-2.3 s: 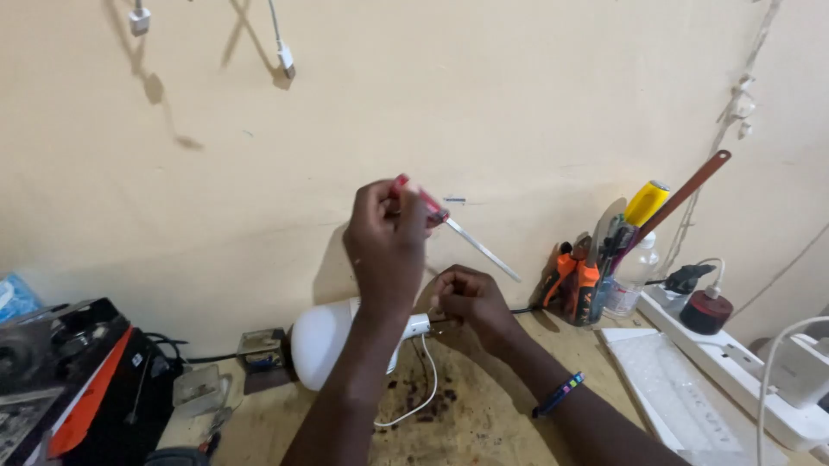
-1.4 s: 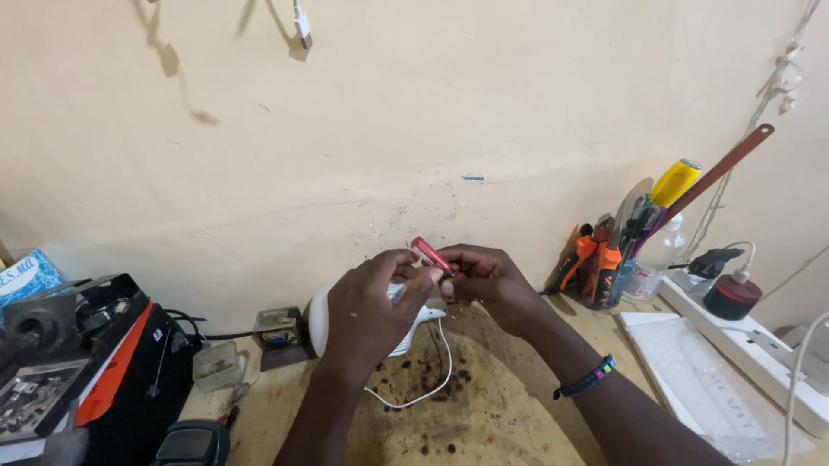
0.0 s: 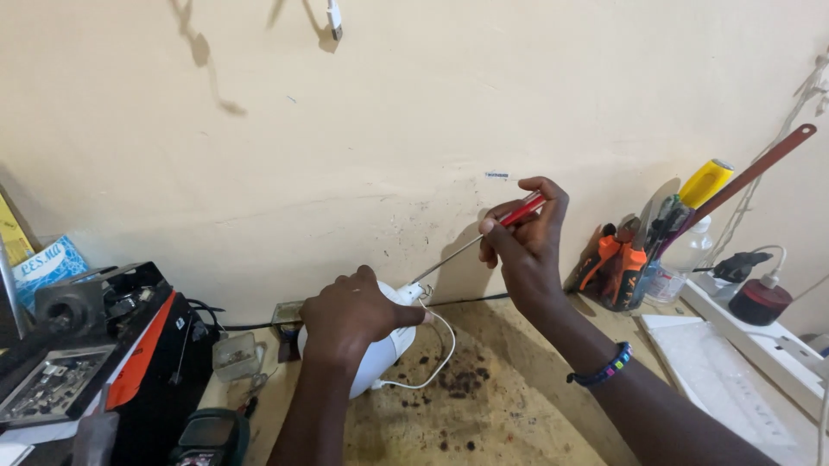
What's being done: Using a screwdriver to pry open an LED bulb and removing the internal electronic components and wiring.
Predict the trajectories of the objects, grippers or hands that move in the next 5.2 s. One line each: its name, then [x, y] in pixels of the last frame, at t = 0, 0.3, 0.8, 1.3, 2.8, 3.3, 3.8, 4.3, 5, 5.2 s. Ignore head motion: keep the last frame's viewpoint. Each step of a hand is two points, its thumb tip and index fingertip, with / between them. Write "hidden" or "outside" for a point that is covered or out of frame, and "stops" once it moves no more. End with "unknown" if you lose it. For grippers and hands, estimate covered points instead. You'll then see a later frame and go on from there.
red-handled screwdriver: [477, 239] [481, 247] [476, 252] [477, 251] [483, 340] [486, 342] [487, 344] [487, 343] [498, 266] [502, 246]
left hand: [438, 315]/[368, 289] [434, 313]/[365, 288] [434, 312]/[365, 289] [432, 311]/[365, 287] [437, 319]/[383, 281] [442, 319]/[382, 283] [440, 317]/[382, 280] [441, 318]/[382, 280] [439, 316]/[375, 282] [437, 314]/[374, 279]
right hand: [487, 222]/[524, 181] [490, 230]/[527, 193] [489, 233]/[524, 198] [490, 234]/[525, 198] [458, 296]/[445, 267] [459, 296]/[444, 267] [458, 296]/[444, 266] [459, 296]/[446, 265] [499, 217]/[501, 202] [535, 199]/[547, 188]

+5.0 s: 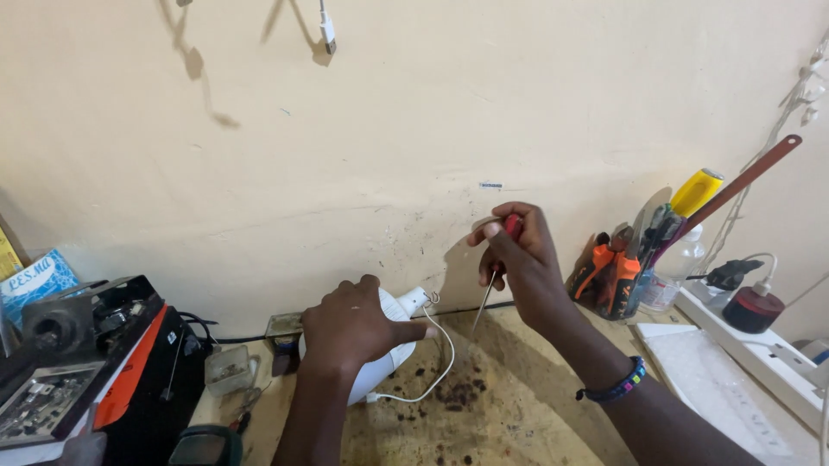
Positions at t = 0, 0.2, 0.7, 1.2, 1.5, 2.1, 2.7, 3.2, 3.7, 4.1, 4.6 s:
red-handled screwdriver: [494, 276] [497, 256] [485, 261] [482, 258] [482, 256] [485, 257] [477, 255] [482, 260] stops
right hand: [493, 227]/[496, 212] [529, 209]/[541, 198] [517, 224]/[531, 215] [503, 223]/[516, 214] [502, 211]/[509, 219] [508, 216]/[497, 204] [500, 216]/[492, 210] [512, 222]/[505, 208] [506, 230]/[497, 203] [504, 236]/[495, 211] [505, 248]/[504, 216]

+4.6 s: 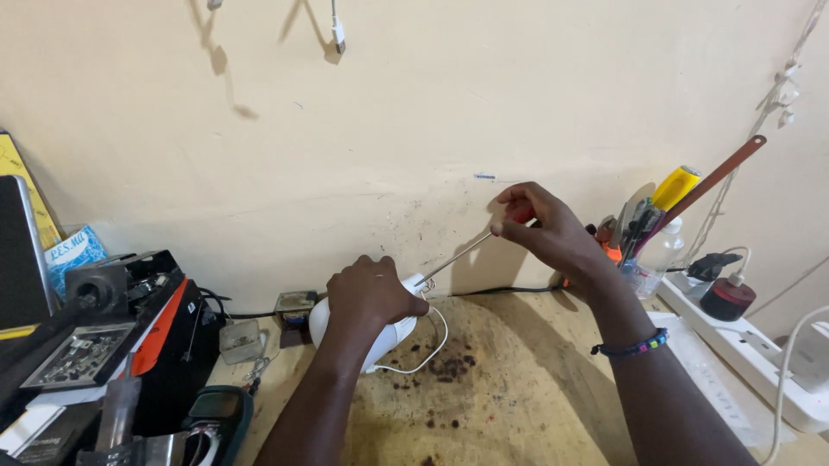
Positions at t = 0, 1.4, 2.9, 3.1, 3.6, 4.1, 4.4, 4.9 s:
red-handled screwdriver: [478, 242] [478, 238] [528, 317] stops
white LED bulb with cable: [368, 321] [367, 320] [364, 323] [366, 322] [372, 319] [399, 310] [390, 337] [378, 338]
left hand: [429, 305]/[384, 276] [430, 305]/[385, 277] [433, 316]/[391, 286] [426, 313]/[390, 285] [427, 307]/[392, 275] [383, 246]/[415, 265] [390, 263]/[408, 287] [395, 322]/[396, 288]
right hand: [497, 231]/[498, 203] [505, 229]/[499, 207] [426, 293]/[422, 287] [433, 285]/[429, 278] [475, 311]/[460, 316] [436, 294]/[430, 275] [418, 318]/[419, 289] [420, 291]/[416, 299]

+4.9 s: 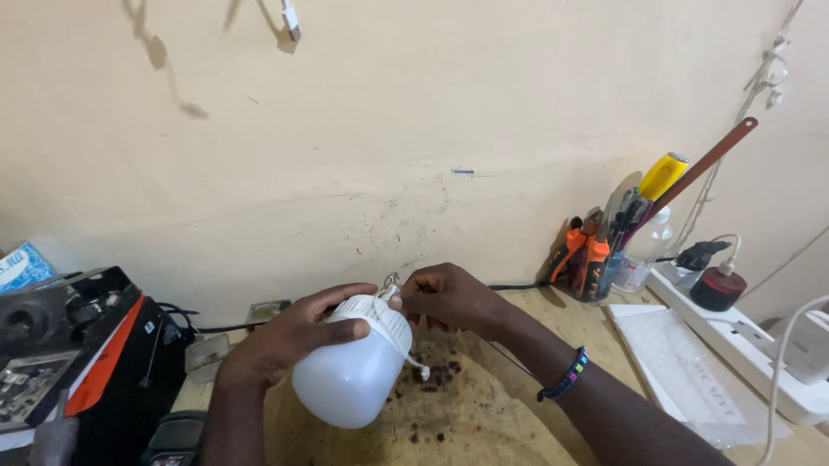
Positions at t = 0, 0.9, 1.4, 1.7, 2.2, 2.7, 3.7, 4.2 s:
red-handled screwdriver: [503, 352] [472, 255] [466, 261] [466, 259] [461, 261] [449, 262] [447, 270] [446, 272]
white LED bulb with cable: [356, 352] [346, 329] [351, 316] [351, 316] [351, 316] [351, 321] [352, 327] [350, 329]
left hand: [372, 336]/[374, 297] [404, 336]/[367, 280] [406, 338]/[377, 277] [403, 332]/[374, 274] [404, 332]/[372, 273] [405, 335]/[357, 279] stops
right hand: [400, 299]/[396, 306] [489, 202]/[494, 188] [500, 202]/[505, 199] [496, 205]/[500, 201] [495, 206]/[499, 202] [474, 196]/[485, 220] [480, 214]/[474, 208] [478, 220]/[471, 198]

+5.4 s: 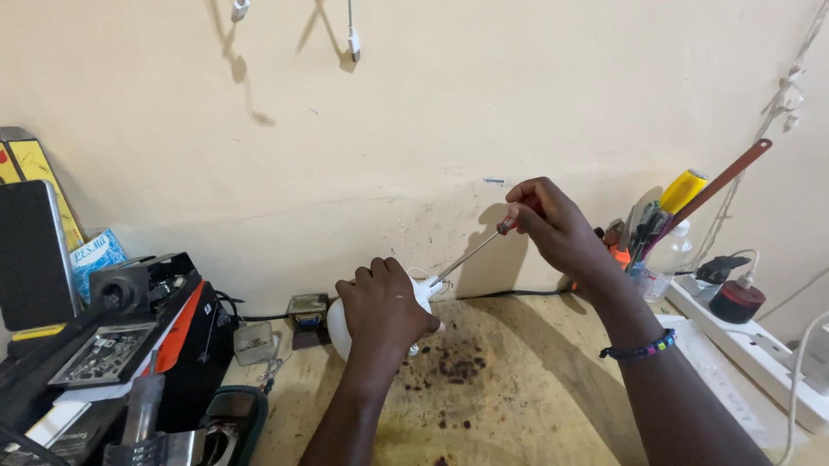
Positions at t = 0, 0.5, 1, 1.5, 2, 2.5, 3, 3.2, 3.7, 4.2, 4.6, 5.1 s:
red-handled screwdriver: [488, 241] [485, 242] [487, 243] [488, 243] [485, 245] [489, 244] [486, 244] [490, 247] [491, 244] [496, 243] [544, 272] [560, 329]
right hand: [513, 206]/[509, 201] [506, 218]/[496, 201] [516, 218]/[506, 200] [511, 216]/[499, 198] [506, 223]/[502, 198] [512, 217]/[497, 206] [509, 222]/[501, 200] [508, 205]/[511, 201] [517, 203]/[513, 201] [520, 212]/[523, 189] [523, 215]/[516, 204] [449, 318]/[444, 309]

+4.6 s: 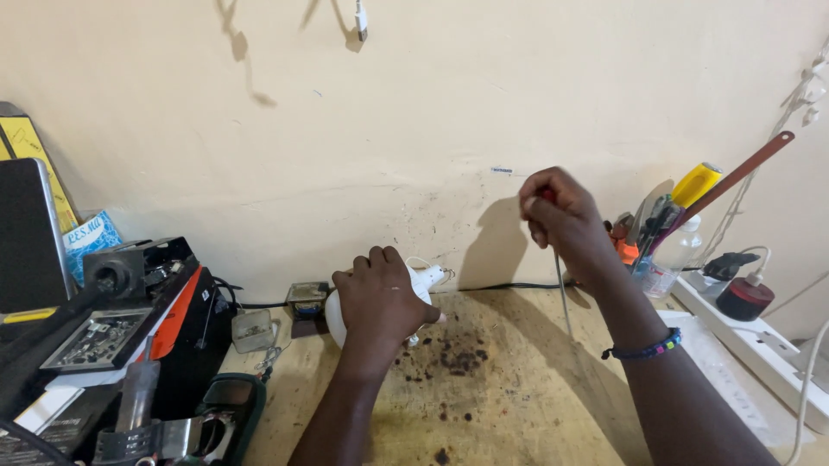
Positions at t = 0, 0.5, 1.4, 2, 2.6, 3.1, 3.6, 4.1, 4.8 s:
red-handled screwdriver: [558, 263] [565, 321] stops
left hand: [435, 317]/[389, 266] [441, 317]/[393, 273] [441, 287]/[416, 261] [430, 278]/[423, 272] [419, 271]/[416, 272] [358, 261]/[361, 266] [350, 263]/[352, 266] [339, 265]/[343, 268] [371, 261]/[374, 268]
right hand: [530, 206]/[523, 194] [449, 309]/[445, 300] [480, 298]/[469, 296] [481, 322]/[483, 311] [459, 309]/[460, 306] [451, 316]/[455, 314] [451, 324]/[455, 320] [470, 315]/[464, 312] [467, 307]/[466, 306]

